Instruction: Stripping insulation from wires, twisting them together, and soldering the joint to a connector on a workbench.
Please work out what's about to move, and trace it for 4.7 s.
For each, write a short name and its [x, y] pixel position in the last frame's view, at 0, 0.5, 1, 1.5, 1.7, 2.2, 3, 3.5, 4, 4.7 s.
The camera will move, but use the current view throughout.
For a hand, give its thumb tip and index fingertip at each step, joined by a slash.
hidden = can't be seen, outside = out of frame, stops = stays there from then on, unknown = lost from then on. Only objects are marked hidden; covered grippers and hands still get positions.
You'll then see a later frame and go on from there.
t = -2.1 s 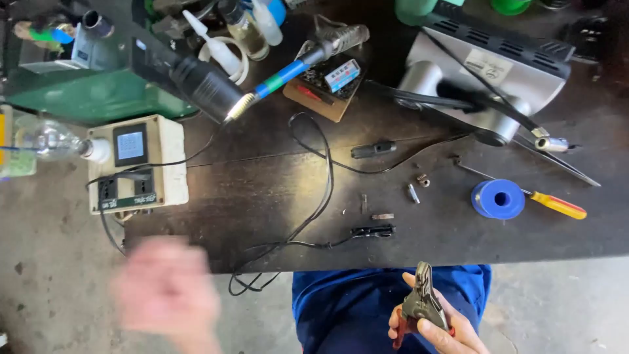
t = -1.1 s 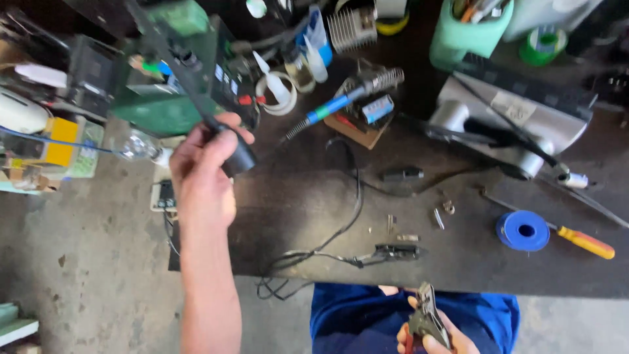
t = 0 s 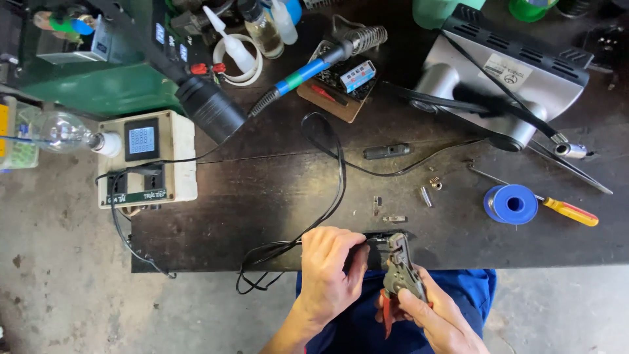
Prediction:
red-handled wire stripper: [400, 276] [387, 275] [385, 276] [385, 276] [385, 276] [385, 277] [387, 276] [389, 274] [390, 268] [442, 271]
right hand: [397, 343]/[399, 291] [387, 285]/[376, 261] [384, 284]/[374, 264] [386, 285]/[374, 267] [384, 284]/[373, 267] [384, 286]/[374, 264] [386, 285]/[379, 260] [388, 283]/[380, 257] [395, 275]/[383, 259] [460, 265]/[417, 272]

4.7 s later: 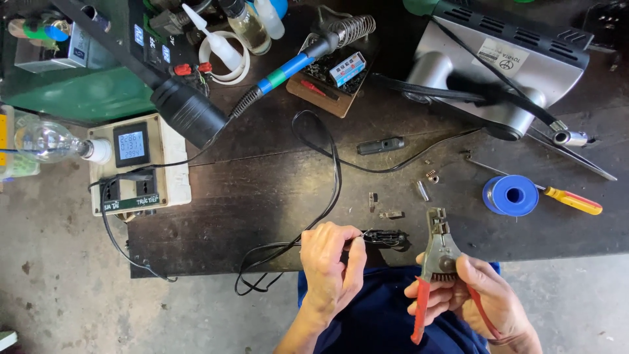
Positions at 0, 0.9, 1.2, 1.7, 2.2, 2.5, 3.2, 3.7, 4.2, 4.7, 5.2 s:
red-handled wire stripper: [443, 264] outside outside outside stops
black wired plug connector half: [385, 238] [401, 236] [403, 235] [395, 231] [394, 234] [389, 233] [376, 234] [355, 235] [355, 228] [353, 233] [353, 233]
left hand: [352, 235]/[357, 245] [368, 239]/[368, 238] [370, 237]/[367, 236] [366, 239]/[365, 237] [365, 239]/[364, 235] [363, 241]/[365, 237] [358, 239]/[360, 241] [356, 243]/[357, 242] [353, 242]/[355, 244] [356, 238]/[358, 239] [357, 236]/[358, 239]
right hand: [461, 257]/[418, 266] outside outside [477, 251]/[480, 240] [510, 232]/[510, 235] outside outside/[601, 207] [377, 245]/[375, 238] [382, 240]/[388, 256] [379, 243]/[374, 239] [375, 242]/[373, 240]

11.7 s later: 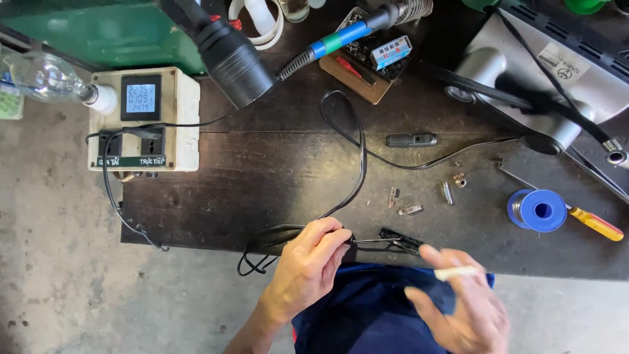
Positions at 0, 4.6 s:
left hand: [342, 241]/[347, 236] [324, 254]/[335, 252]

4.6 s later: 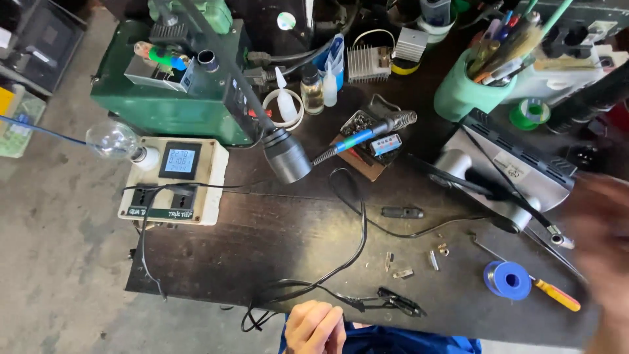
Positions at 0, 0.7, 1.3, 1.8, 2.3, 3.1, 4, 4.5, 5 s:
blue-handled soldering iron: [356, 140] [376, 195] outside outside outside outside [496, 321] [525, 336] outside
blue solder spool: [508, 279] [508, 279] [508, 279] [508, 279] [508, 279] [466, 307] [368, 349] [370, 351] [381, 338]
yellow-handled screwdriver: [541, 285] [541, 285] [541, 285] [541, 285] [541, 285] [541, 285] [517, 284] [525, 311] [571, 301]
left hand: [329, 310]/[340, 309] outside/[304, 347] [391, 318]/[394, 314] [513, 347]/[504, 301] [418, 314]/[414, 293] [487, 326]/[476, 289] outside/[377, 333] outside/[380, 338] [392, 350]/[385, 324]
right hand: [542, 198]/[546, 167] [382, 173]/[376, 173] outside [491, 302]/[479, 292] outside outside/[517, 338] [506, 309]/[500, 301] [535, 321]/[532, 333] outside

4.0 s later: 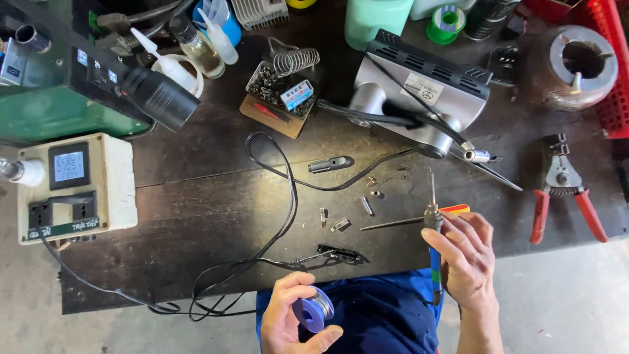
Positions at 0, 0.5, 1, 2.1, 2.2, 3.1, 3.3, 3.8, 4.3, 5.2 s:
blue-handled soldering iron: [434, 251] [464, 257] [548, 301] [402, 303] [423, 288] [432, 263] [433, 264] [431, 263] stops
blue solder spool: [312, 310] [313, 312] [321, 297] [314, 319] [301, 305] [298, 294] stops
yellow-handled screwdriver: [442, 211] [460, 234] [505, 212] stops
left hand: [344, 332]/[317, 293] [348, 332]/[321, 297] [330, 307]/[321, 283] [321, 304]/[322, 308] [307, 291]/[307, 294] [311, 270]/[307, 282] stops
right hand: [438, 238]/[431, 231] [469, 241]/[466, 253] [539, 290]/[517, 264] [382, 311]/[389, 302] [437, 322]/[406, 292] [397, 260]/[404, 252] [396, 261]/[405, 249] [395, 263]/[403, 250] stops

